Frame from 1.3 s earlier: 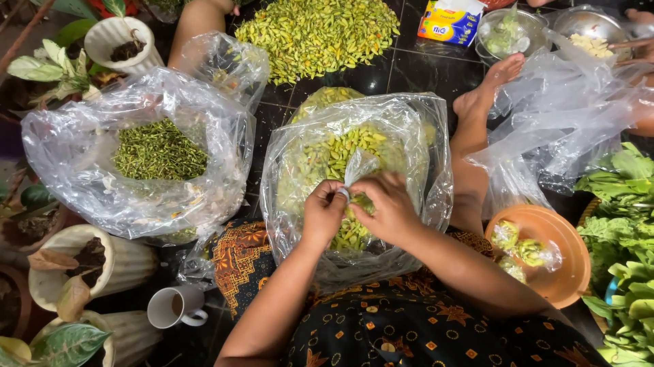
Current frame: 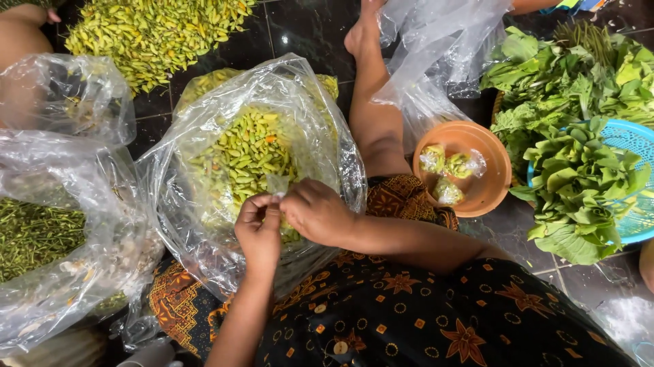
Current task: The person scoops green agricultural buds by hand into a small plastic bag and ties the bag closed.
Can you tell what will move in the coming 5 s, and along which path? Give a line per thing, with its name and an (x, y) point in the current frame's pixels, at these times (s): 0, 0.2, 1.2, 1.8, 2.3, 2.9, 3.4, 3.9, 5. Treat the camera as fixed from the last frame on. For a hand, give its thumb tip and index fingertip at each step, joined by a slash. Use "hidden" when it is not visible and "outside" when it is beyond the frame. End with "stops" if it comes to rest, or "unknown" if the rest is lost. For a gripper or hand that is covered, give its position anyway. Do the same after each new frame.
small filled bag of green buds: (282, 209) (290, 227) hidden (447, 175) stops
small empty clear plastic bag: hidden hidden (407, 90) (341, 140) (282, 171) (264, 193) (239, 202) (240, 181) (132, 257)
large clear bag of light green buds: (253, 168) (253, 168) (253, 168) (253, 168) (253, 168) (253, 168) (253, 168) (253, 168) (243, 157)
left hand: (275, 197)/(273, 197) (283, 203)/(296, 192) (349, 220)/(341, 183) (315, 188)/(301, 166) (297, 225)/(294, 222) (255, 224)/(253, 221) (250, 223)/(246, 220) (270, 227)/(255, 211) (169, 239)/(97, 229)
right hand: (285, 205)/(283, 209) (295, 212)/(286, 220) (403, 133)/(398, 121) (324, 183)/(319, 175) (302, 201)/(291, 201) (284, 218)/(282, 213) (274, 210)/(264, 201) (292, 203)/(284, 206) (297, 233)/(284, 229)

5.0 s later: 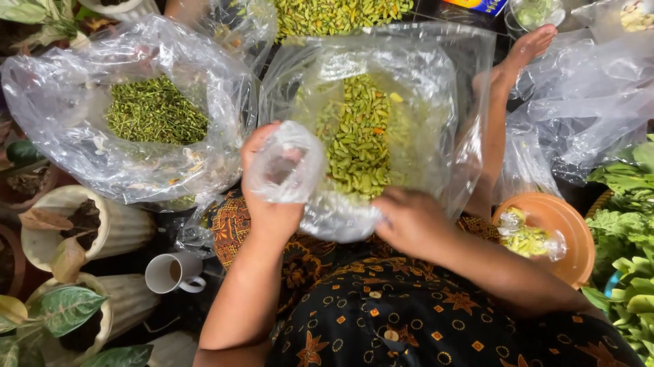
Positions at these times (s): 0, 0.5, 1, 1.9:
small empty clear plastic bag: (286, 165) (339, 170) (318, 187) (339, 170)
large clear bag of light green buds: (368, 133) (362, 156) (358, 159) (358, 159)
left hand: (315, 166)/(281, 129) (350, 185)/(337, 158) (325, 200)/(306, 176) (341, 185)/(323, 148)
right hand: (381, 219)/(371, 210) (366, 241)/(360, 237) (357, 176)/(353, 154) (356, 174)/(348, 159)

